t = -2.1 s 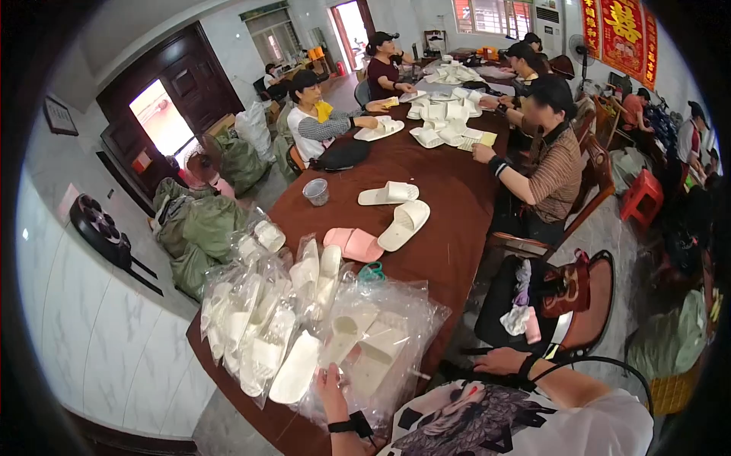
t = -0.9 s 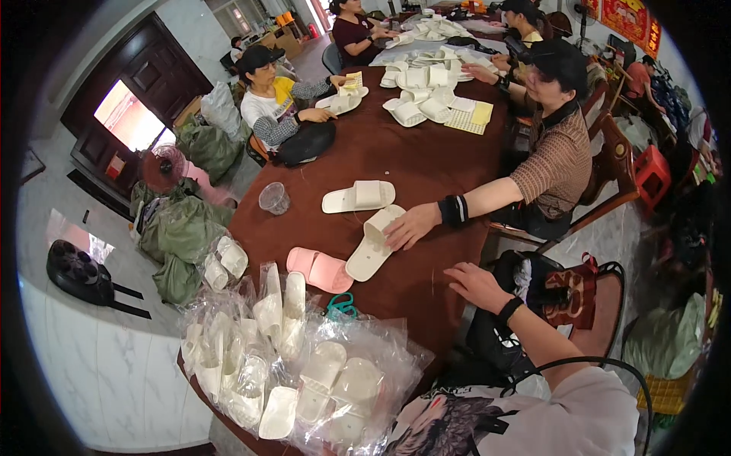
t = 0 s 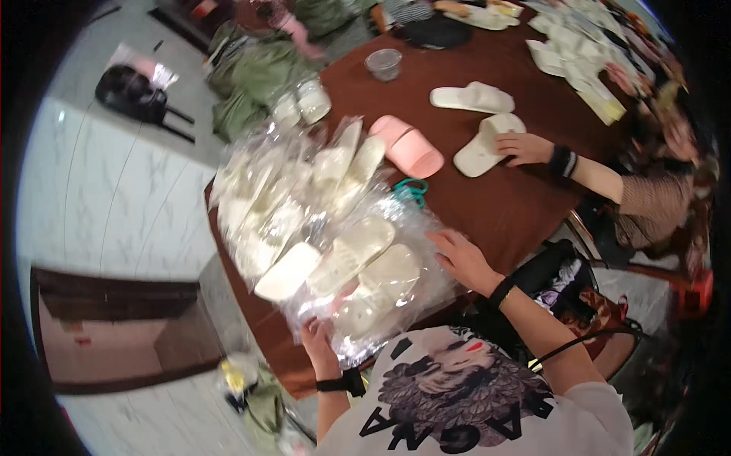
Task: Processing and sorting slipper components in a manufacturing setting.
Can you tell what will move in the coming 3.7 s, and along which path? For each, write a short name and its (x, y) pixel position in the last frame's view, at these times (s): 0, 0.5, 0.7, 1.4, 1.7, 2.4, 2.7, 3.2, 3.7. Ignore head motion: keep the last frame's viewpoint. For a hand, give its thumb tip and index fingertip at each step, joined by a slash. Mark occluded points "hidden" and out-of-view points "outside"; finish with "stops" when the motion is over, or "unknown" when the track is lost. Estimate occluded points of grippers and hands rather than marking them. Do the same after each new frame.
pair of cream slippers: (365, 274) (365, 274) (365, 274) (365, 274) (365, 274) (365, 274) (365, 274) (382, 284) (378, 281)
clear plastic bag: (371, 277) (375, 285) (375, 283) (371, 289) (376, 278) (381, 277) (380, 275) (394, 276) (391, 272)
left hand: (323, 322)/(317, 318) (335, 317)/(339, 312) (345, 318)/(343, 312) (317, 321)/(326, 318) (339, 320)/(344, 306) (333, 280)/(334, 278) (323, 288)/(322, 285) (359, 304)/(353, 293) (348, 299)/(347, 291)
right hand: (440, 259)/(430, 238) (420, 250)/(421, 239) (419, 251)/(421, 245) (429, 251)/(433, 248) (424, 244)/(430, 243) (421, 259)/(424, 258) (439, 239)/(442, 240) (425, 251)/(429, 249) (414, 256)/(417, 255)

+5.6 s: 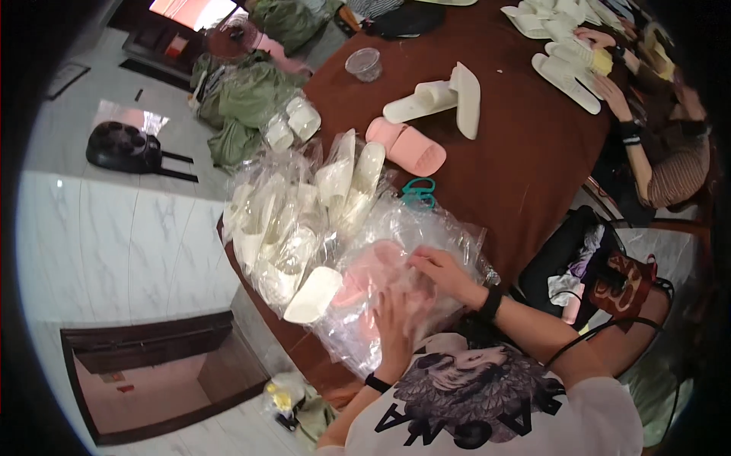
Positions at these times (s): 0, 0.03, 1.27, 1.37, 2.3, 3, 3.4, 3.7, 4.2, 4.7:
pair of pink slippers: (382, 285) (378, 288) (467, 183) (475, 141) (464, 120) stops
pair of cream slippers: hidden hidden hidden hidden hidden hidden hidden hidden (251, 237) (432, 254)
clear plastic bag: (440, 251) (440, 251) (440, 251) (440, 251) (395, 275) (401, 287) (398, 281) (398, 281) (398, 281) hidden
clear plastic bag: (386, 291) (384, 293) (393, 288) (395, 280) (339, 322) (382, 308) (385, 296) (385, 296) (385, 296) hidden
clear plastic bag: hidden hidden hidden hidden hidden hidden hidden hidden (249, 238) (439, 245)
left hand: (409, 316)/(397, 293) (403, 324)/(391, 302) (427, 313)/(423, 291) (427, 312)/(424, 293) (300, 380)/(289, 369) (442, 320)/(415, 295) (371, 313)/(351, 299) (299, 255)/(262, 245) (235, 248)/(235, 244) (313, 303)/(319, 295)
right hand: (418, 256)/(418, 257) (408, 262)/(407, 261) (496, 169)/(485, 166) (500, 137)/(483, 131) (435, 217)/(443, 218) (429, 253)/(423, 230) (434, 282)/(415, 261) (440, 280)/(421, 258) (440, 281)/(424, 260) (453, 266)/(444, 249)

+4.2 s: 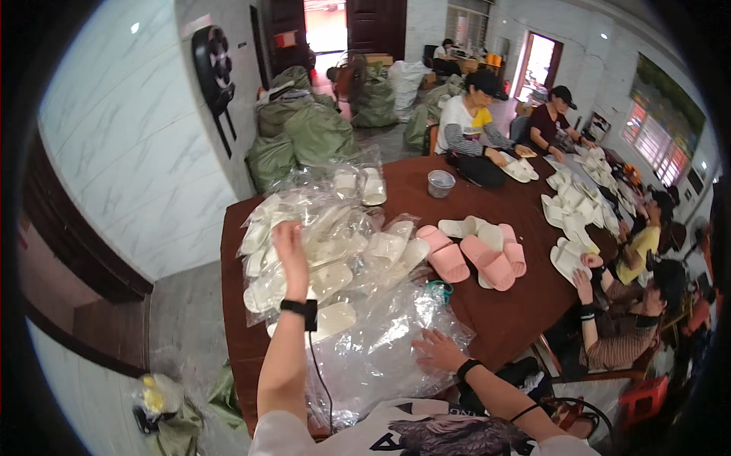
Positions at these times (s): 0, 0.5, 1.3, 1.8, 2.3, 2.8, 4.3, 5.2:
pair of cream slippers: (320, 234) (431, 336) (426, 343) (413, 341) (415, 343) (399, 355) (390, 353) (394, 338)
clear plastic bag: (318, 234) (432, 335) (425, 341) (413, 341) (412, 345) (399, 355) (403, 347) (404, 336)
left hand: (298, 231)/(300, 228) (325, 323)/(329, 321) (346, 374)/(341, 376) (375, 375)/(366, 372) (340, 370)/(353, 369) (364, 380)/(370, 369) (376, 380)/(384, 365) (368, 353)/(371, 343)
right hand: (420, 363)/(415, 341) (435, 355)/(433, 340) (440, 360)/(436, 343) (439, 357)/(433, 343) (449, 356)/(441, 345) (448, 349)/(444, 335) (441, 333)/(442, 334) (457, 331)/(458, 331)

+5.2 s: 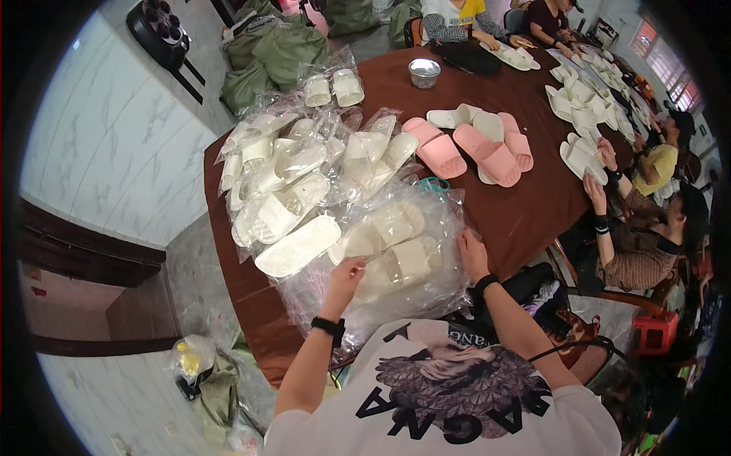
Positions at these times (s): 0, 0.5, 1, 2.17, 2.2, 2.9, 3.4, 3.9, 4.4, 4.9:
pair of cream slippers: (388, 250) (394, 252) (355, 265) (404, 251) (407, 250) (399, 257) stops
clear plastic bag: (402, 246) (415, 242) (417, 249) (433, 245) (435, 245) (422, 245) stops
left hand: (363, 269)/(365, 258) (387, 262)/(382, 260) (333, 283)/(333, 287) (369, 267)/(367, 260) (377, 263)/(376, 256) (394, 266)/(390, 258) stops
right hand: (461, 236)/(463, 236) (465, 238)/(467, 237) (455, 236)/(447, 246) (455, 250)/(457, 252) (455, 251)/(457, 252) stops

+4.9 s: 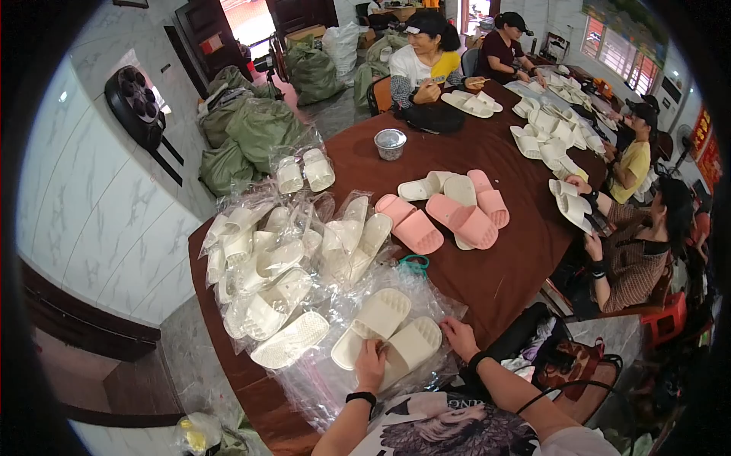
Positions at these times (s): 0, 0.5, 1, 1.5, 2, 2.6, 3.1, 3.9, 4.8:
green-handled scissors: (413, 263) (413, 263) (413, 263) (413, 263) (438, 284) (421, 368) (414, 367) (412, 362) (420, 363)
left hand: (385, 349)/(380, 342) (387, 347)/(381, 342) (384, 348)/(378, 342) (382, 347)/(375, 341) (379, 351)/(374, 347) (382, 346)/(382, 344) (381, 348)/(381, 345) (383, 346)/(381, 346) (352, 365)/(352, 364)
right hand: (444, 326)/(443, 325) (453, 311)/(452, 299) (541, 224)/(525, 208) (438, 272)/(432, 267) (447, 289)/(440, 274) (424, 361)/(411, 366) (410, 358)/(401, 365) (409, 351)/(402, 360) (420, 358)/(411, 353)

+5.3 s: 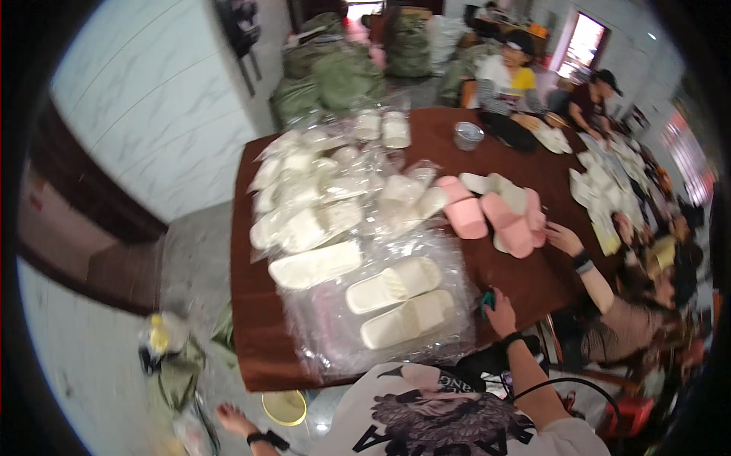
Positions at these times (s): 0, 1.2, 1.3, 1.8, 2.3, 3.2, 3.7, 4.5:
pair of cream slippers: (401, 302) (416, 285) (414, 280) (392, 266) (357, 287) (549, 227) stops
bagged pair of cream slippers: hidden (329, 185) (329, 185) (329, 185) (329, 185) (329, 185) (330, 177) (455, 296)
left hand: (225, 400)/(222, 397) (386, 286)/(380, 272) (386, 284)/(379, 270) (384, 307)/(376, 289) outside (340, 246)/(324, 219) (296, 156)/(300, 161) (360, 292)/(364, 281)
right hand: (489, 307)/(499, 288) (452, 331)/(449, 324) (451, 330)/(449, 323) (423, 292)/(421, 284) (400, 310)/(398, 302) (495, 261)/(493, 251) (485, 295)/(480, 291) (499, 281)/(500, 264)

